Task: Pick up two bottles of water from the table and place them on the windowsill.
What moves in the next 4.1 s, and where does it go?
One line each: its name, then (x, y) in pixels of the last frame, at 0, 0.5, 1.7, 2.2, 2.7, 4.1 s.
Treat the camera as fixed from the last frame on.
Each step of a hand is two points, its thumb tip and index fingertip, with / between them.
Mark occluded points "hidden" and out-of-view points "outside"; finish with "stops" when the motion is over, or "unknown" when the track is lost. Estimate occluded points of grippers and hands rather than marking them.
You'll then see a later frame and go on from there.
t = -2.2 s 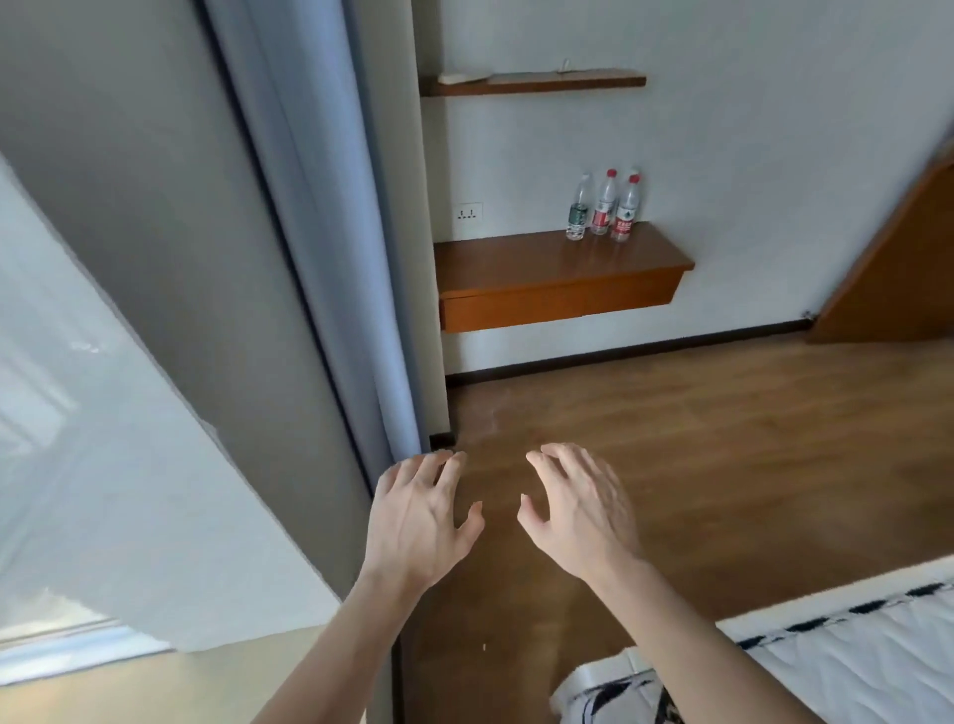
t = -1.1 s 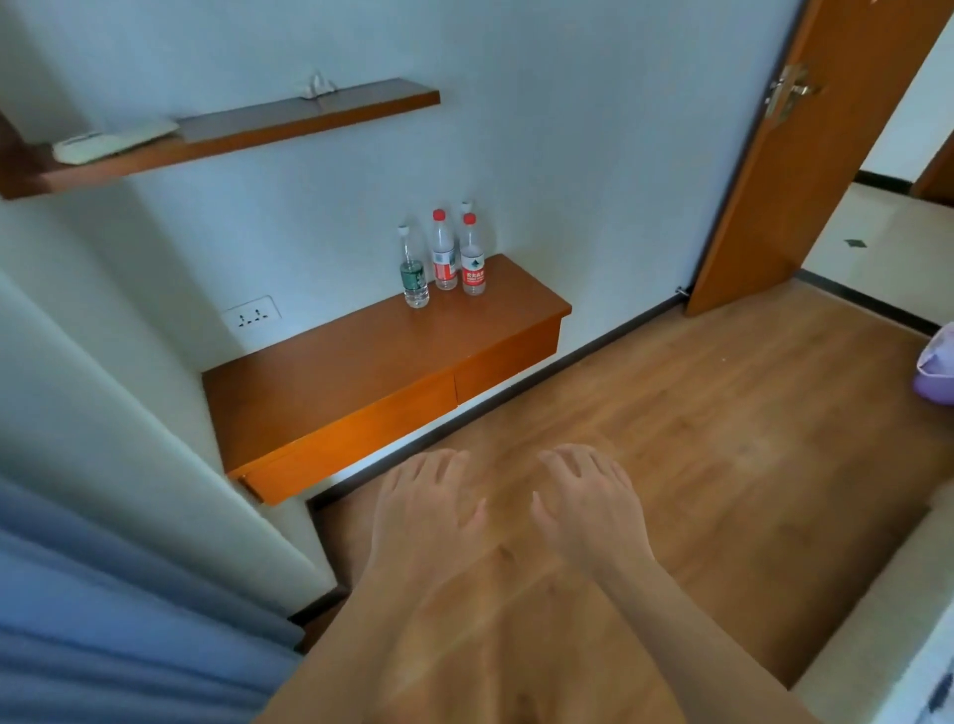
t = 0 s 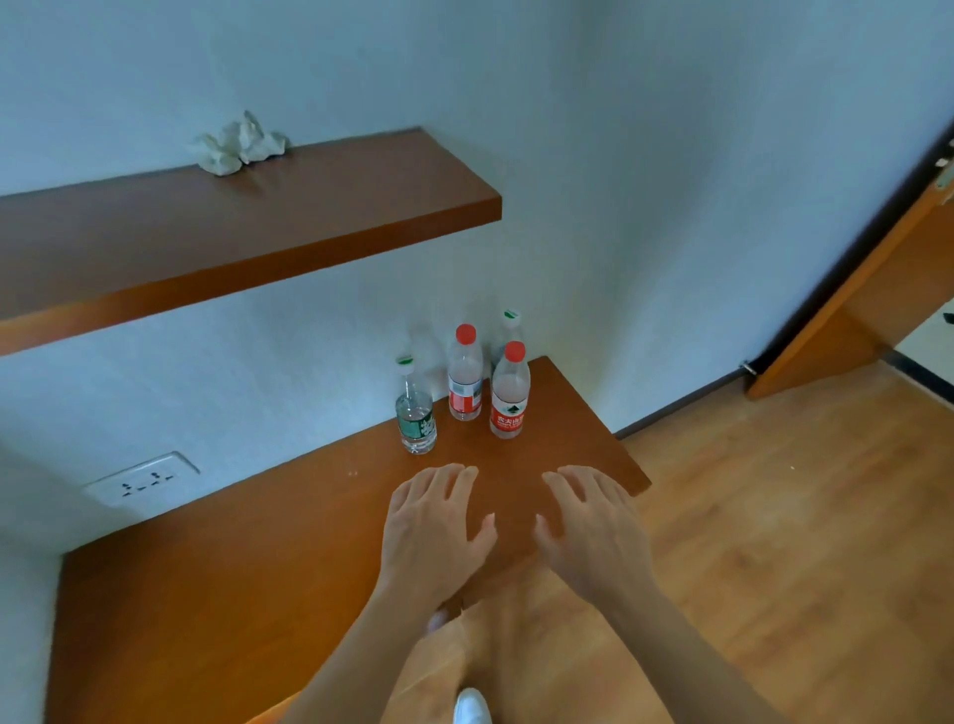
green-label water bottle with white cap: (414, 409) (414, 409) (420, 401) (387, 429) (228, 575) hidden
red-cap water bottle with red label: (510, 393) (510, 393) (512, 385) (505, 392) (337, 465) hidden
left hand: (497, 511)/(475, 469) (432, 447)/(404, 428) (453, 396)/(414, 385) (435, 414)/(370, 397) (279, 532)/(197, 539) unknown
right hand: (532, 523)/(546, 487) (531, 428)/(543, 395) (494, 403)/(516, 369) (471, 400)/(495, 366) (311, 509)/(306, 442) unknown

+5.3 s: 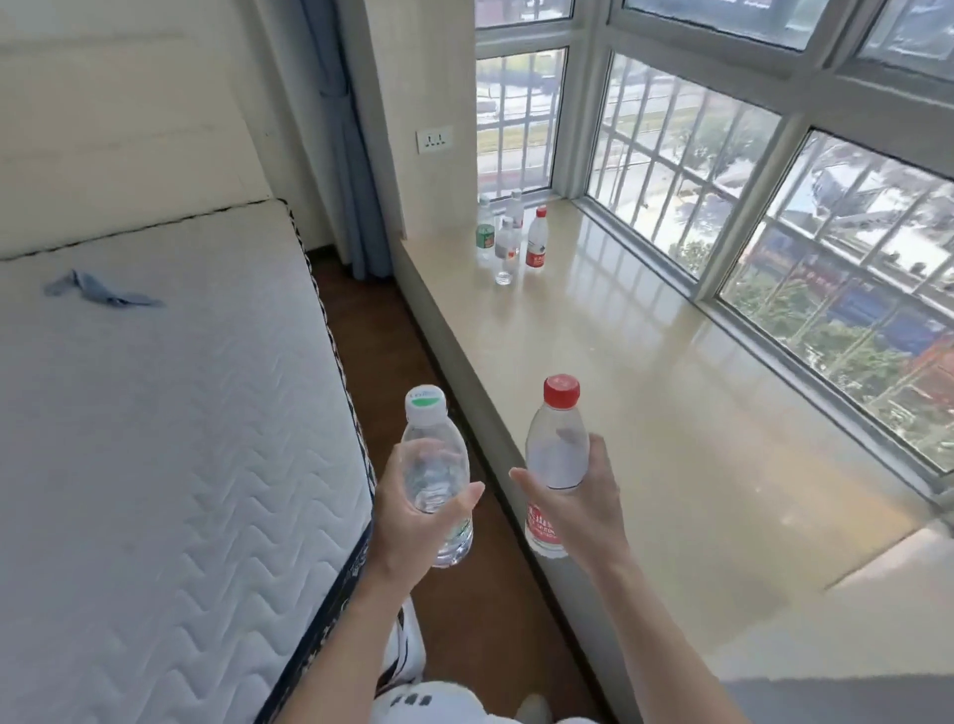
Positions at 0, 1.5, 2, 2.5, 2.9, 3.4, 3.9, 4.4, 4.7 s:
green-label water bottle with white cap: (437, 476) (321, 189) (381, 136) (475, 143) (511, 172) (543, 250) (562, 267) (563, 285) (565, 287)
red-cap water bottle with red label: (555, 466) (364, 165) (417, 114) (501, 126) (525, 153) (559, 247) (579, 266) (586, 285) (588, 285)
left hand: (480, 492)/(449, 457) (342, 195)/(320, 172) (396, 140)/(383, 121) (479, 146)/(482, 132) (511, 174)/(520, 167) (545, 257)/(550, 252) (561, 276)/(564, 262) (551, 297)/(557, 286) (551, 298)/(557, 288)
right hand: (512, 477)/(555, 443) (359, 194)/(379, 190) (409, 147)/(426, 139) (492, 152)/(517, 165) (517, 182)/(542, 194) (546, 272)/(566, 276) (567, 281)/(589, 291) (564, 310)/(581, 309) (566, 313)/(582, 309)

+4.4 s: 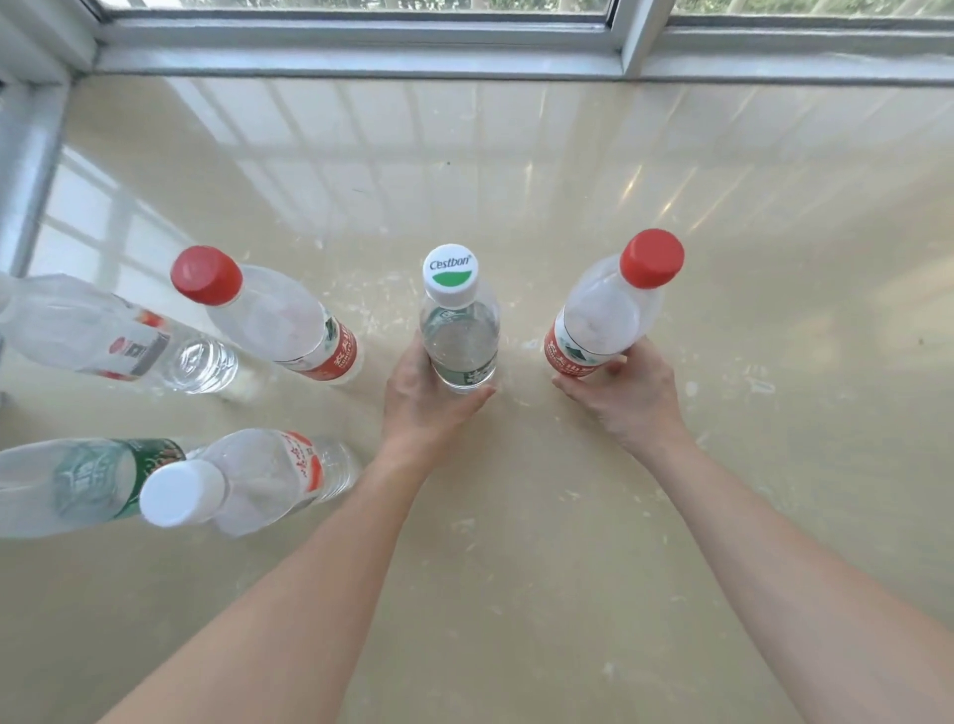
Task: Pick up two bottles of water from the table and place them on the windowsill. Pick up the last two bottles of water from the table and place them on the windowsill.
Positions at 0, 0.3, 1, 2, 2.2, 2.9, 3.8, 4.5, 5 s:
green-label water bottle with white cap: (459, 322) (462, 317) (462, 344) hidden hidden hidden hidden hidden hidden
left hand: (490, 385)/(454, 340) (492, 385)/(454, 339) (537, 608)/(490, 490) unknown
right hand: (556, 382)/(583, 337) (566, 382)/(593, 341) (697, 573)/(701, 487) unknown

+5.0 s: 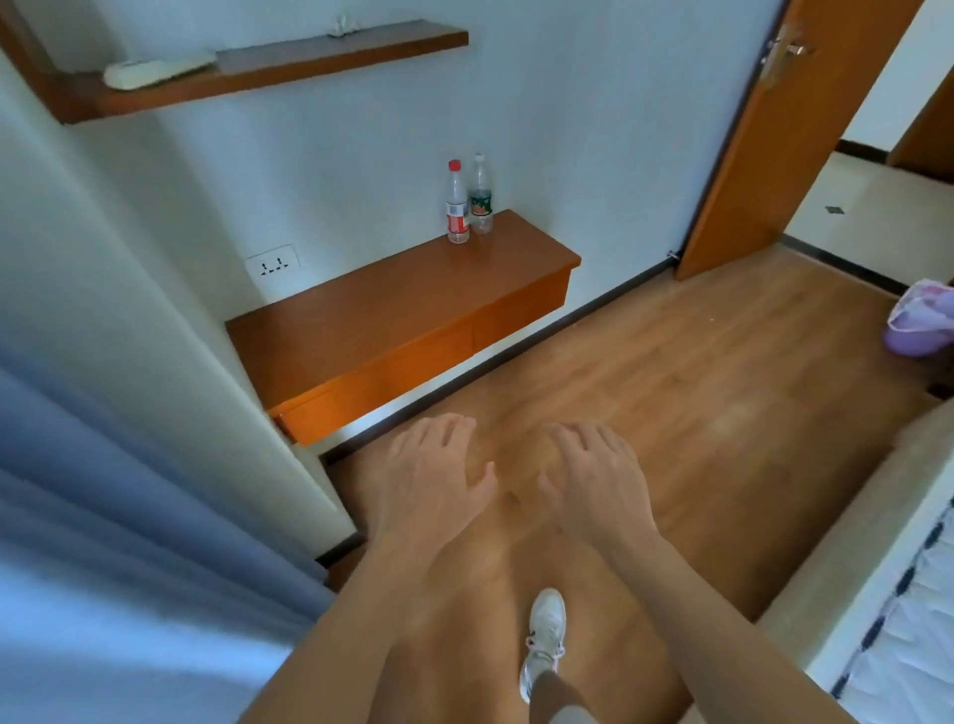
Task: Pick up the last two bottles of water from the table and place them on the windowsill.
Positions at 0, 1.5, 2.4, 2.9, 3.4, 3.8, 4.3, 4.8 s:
red-cap water bottle with red and blue label: (456, 203) (456, 203) (455, 203) (452, 196) (458, 156) (430, 163) (464, 243) (605, 334)
green-label water bottle with white cap: (480, 196) (480, 196) (480, 192) (483, 179) (498, 131) (463, 152) (442, 199) (509, 289)
left hand: (495, 462)/(473, 421) (504, 187)/(489, 182) (476, 206)/(447, 201) (471, 200)/(449, 193) (479, 156)/(454, 152) (453, 158)/(425, 158) (470, 241)/(472, 236) (576, 316)/(595, 345)
right hand: (544, 471)/(549, 437) (523, 188)/(526, 178) (479, 204)/(486, 191) (476, 195)/(482, 181) (486, 149)/(496, 132) (457, 172)/(455, 151) (459, 220)/(428, 203) (543, 296)/(503, 302)

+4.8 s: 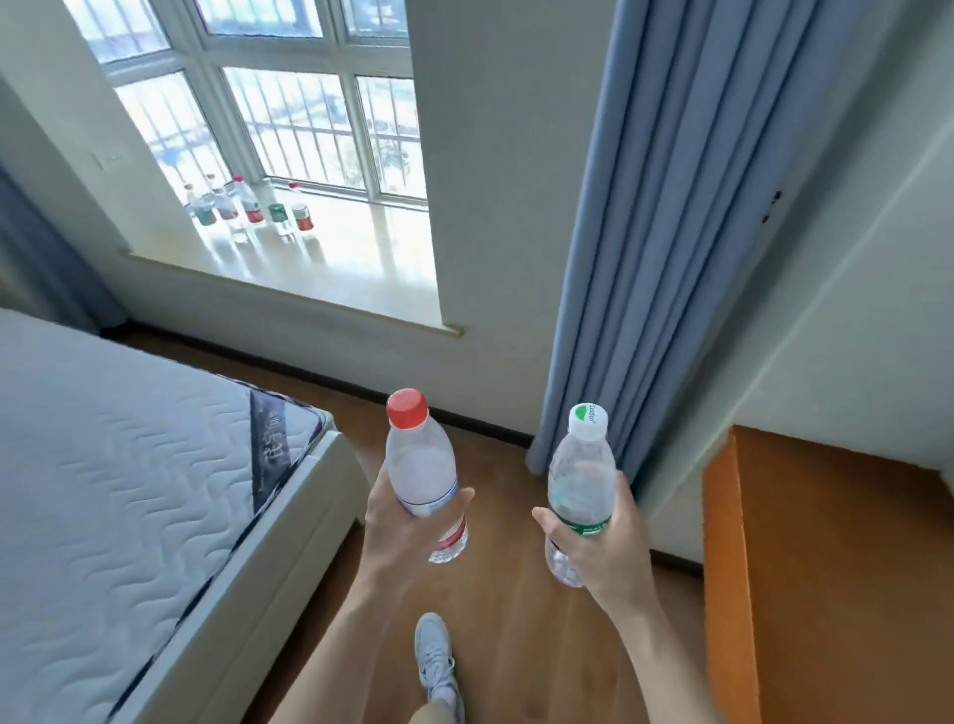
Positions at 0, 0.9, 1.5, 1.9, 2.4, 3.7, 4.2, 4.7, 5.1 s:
red-cap water bottle with red and blue label: (425, 475) (300, 267) (288, 182) (243, 184) (140, 170) (87, 118) (157, 117) (191, 138) (230, 177)
green-label water bottle with white cap: (580, 491) (373, 269) (336, 171) (290, 173) (184, 155) (134, 118) (186, 115) (216, 138) (245, 178)
left hand: (474, 499)/(431, 461) (341, 293)/(311, 285) (317, 216)/(286, 200) (272, 209)/(239, 219) (176, 202)/(142, 190) (119, 146)/(99, 134) (176, 139)/(174, 133) (205, 161)/(206, 160) (239, 195)/(242, 199)
right hand: (536, 520)/(575, 484) (359, 302)/(385, 283) (328, 205)/(342, 191) (288, 211)/(298, 199) (190, 190)/(197, 177) (140, 149)/(149, 138) (186, 140)/(206, 137) (215, 166)/(234, 164) (244, 203)/(262, 205)

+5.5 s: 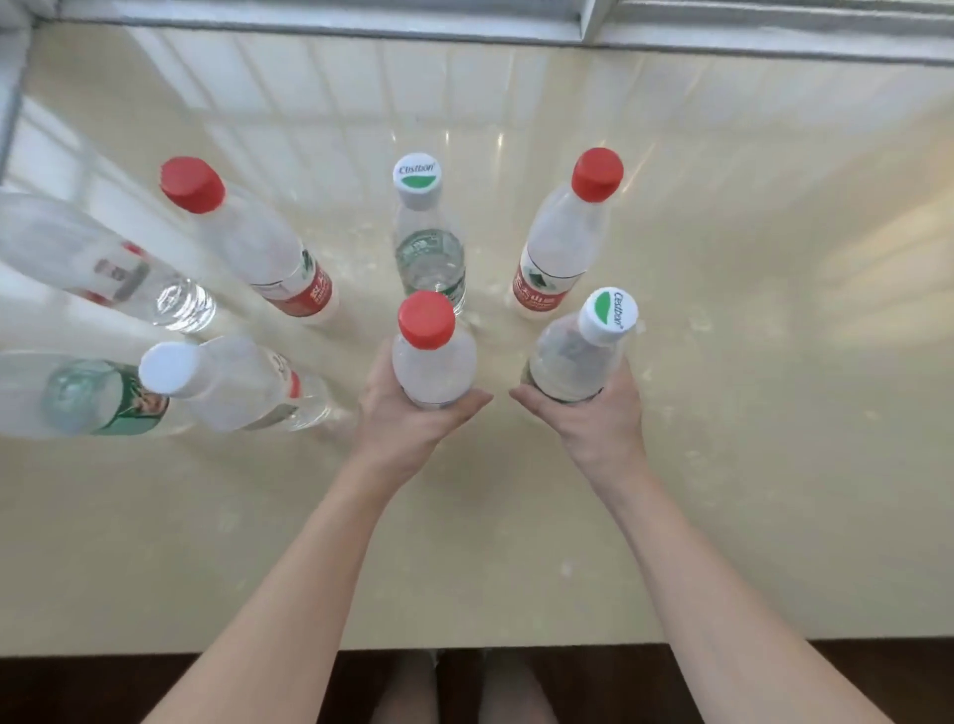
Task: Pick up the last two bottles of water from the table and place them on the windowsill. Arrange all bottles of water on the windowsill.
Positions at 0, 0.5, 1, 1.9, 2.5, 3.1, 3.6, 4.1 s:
red-cap water bottle with red and blue label: (434, 354) (432, 381) (435, 378) (443, 380) (446, 386) stops
green-label water bottle with white cap: (577, 351) (573, 366) (575, 371) (574, 369) (579, 381) (564, 390) stops
left hand: (486, 395)/(442, 357) (476, 419)/(430, 355) (451, 429)/(421, 379) (459, 432)/(430, 378) (457, 435)/(429, 384) (241, 573)/(208, 510) (89, 460)/(36, 354) (128, 430)/(103, 355)
right hand: (510, 392)/(558, 352) (511, 405)/(552, 367) (528, 433)/(559, 379) (510, 424)/(548, 379) (524, 436)/(544, 404) (484, 608)/(507, 550) (225, 450)/(250, 318) (197, 432)/(266, 350)

